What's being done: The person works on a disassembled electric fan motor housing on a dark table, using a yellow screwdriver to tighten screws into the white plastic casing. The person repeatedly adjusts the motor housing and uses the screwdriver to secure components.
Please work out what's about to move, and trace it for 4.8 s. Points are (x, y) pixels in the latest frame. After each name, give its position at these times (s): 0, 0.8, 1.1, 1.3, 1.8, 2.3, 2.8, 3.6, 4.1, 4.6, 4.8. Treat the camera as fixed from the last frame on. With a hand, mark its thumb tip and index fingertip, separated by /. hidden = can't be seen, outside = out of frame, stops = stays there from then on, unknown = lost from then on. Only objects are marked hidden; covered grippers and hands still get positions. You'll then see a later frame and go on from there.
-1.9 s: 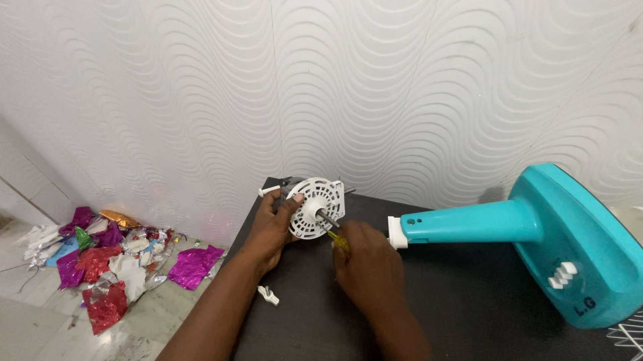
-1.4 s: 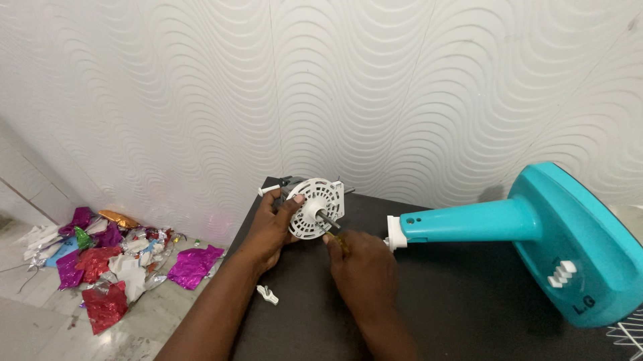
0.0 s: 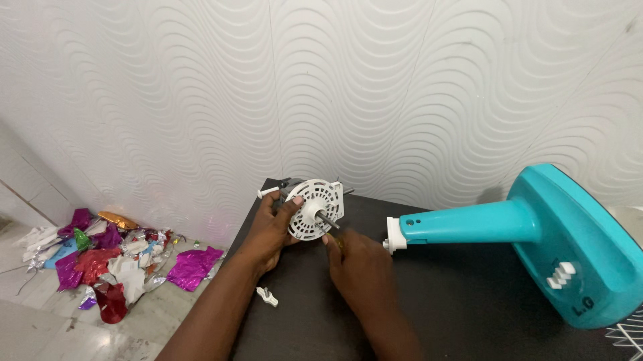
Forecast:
yellow screwdriver: (338, 242) (338, 241) (340, 239) (339, 240) (340, 240) (340, 241) (339, 242) (355, 251) (358, 251) (354, 243) (352, 242)
left hand: (300, 196)/(292, 194) (301, 196)/(291, 192) (301, 196)/(290, 192) (301, 196)/(290, 192) (303, 197)/(293, 192) (303, 197)/(290, 191) (304, 198)/(295, 193) (309, 205)/(294, 192) stops
right hand: (323, 238)/(341, 249) (330, 244)/(342, 239) (332, 242)/(345, 244) (329, 240)/(342, 243) (331, 234)/(339, 241) (328, 241)/(341, 240) (326, 239)/(334, 240) (339, 248)/(350, 251) (353, 262)/(367, 260) (334, 274)/(343, 268) (336, 280)/(332, 276)

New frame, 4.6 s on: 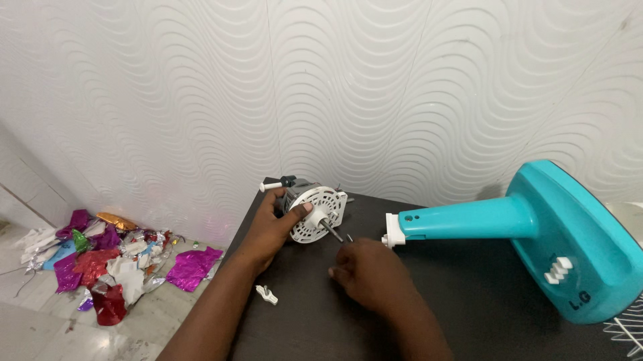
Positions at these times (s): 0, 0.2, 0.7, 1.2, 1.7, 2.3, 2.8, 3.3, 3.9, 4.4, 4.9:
fan motor with white vented casing: (315, 212) (315, 212) (314, 212) (316, 212) (315, 213) (319, 221) (325, 227) (325, 228) (325, 228) (325, 227) (317, 216)
left hand: (309, 204)/(292, 193) (307, 205)/(295, 192) (308, 205)/(293, 192) (307, 204)/(294, 191) (312, 214)/(294, 192) (315, 216)/(310, 200) (325, 227)/(313, 203) (324, 227)/(314, 202) (326, 228)/(314, 202) (324, 227)/(314, 202) (313, 217)/(302, 198)
right hand: (333, 274)/(342, 268) (335, 280)/(331, 277) (330, 281)/(335, 275) (329, 276)/(329, 274) (340, 267)/(339, 268) (346, 235)/(348, 229) (338, 231)/(340, 227) (333, 229)/(337, 223) (332, 227)/(336, 229) (332, 222)/(343, 235) (350, 245)/(363, 249)

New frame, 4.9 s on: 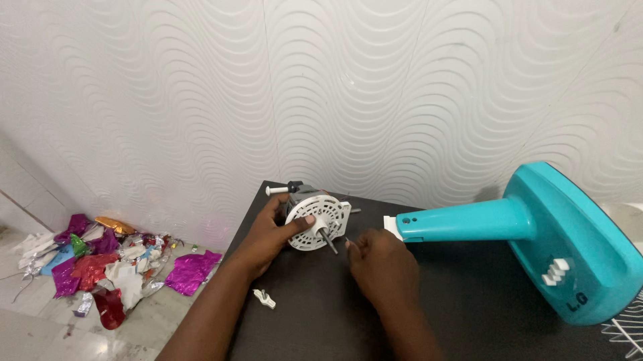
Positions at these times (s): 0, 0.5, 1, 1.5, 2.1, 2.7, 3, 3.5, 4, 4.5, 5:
yellow screwdriver: (351, 243) (357, 263) (358, 230) (353, 231) (355, 230) (351, 227) (347, 230) (350, 226) (345, 235) stops
right hand: (348, 247)/(361, 251) (358, 274)/(369, 271) (352, 235)/(358, 223) (347, 232)/(353, 221) (344, 226)/(353, 220) (346, 230)/(355, 220) (339, 230)/(352, 235) (345, 231)/(357, 224) (336, 238)/(348, 233) (339, 223)/(349, 237) (337, 230)/(344, 241)

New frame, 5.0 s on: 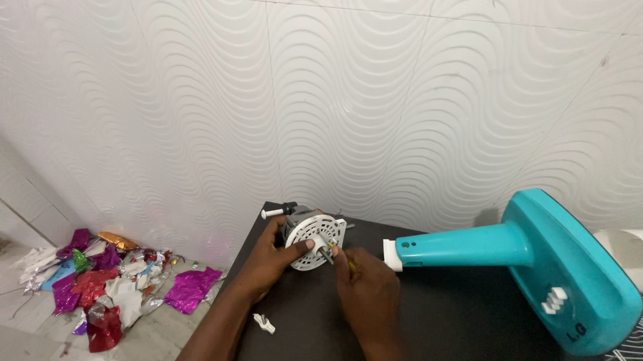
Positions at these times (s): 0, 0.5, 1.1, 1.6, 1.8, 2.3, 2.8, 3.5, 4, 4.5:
right hand: (335, 254)/(343, 265) (342, 255)/(350, 255) (344, 252)/(351, 256) (335, 256)/(348, 252) (338, 249)/(347, 262) (333, 256)/(338, 252) (340, 263)/(348, 249) (340, 266)/(357, 247) (338, 258)/(351, 261) (337, 261)/(345, 253)

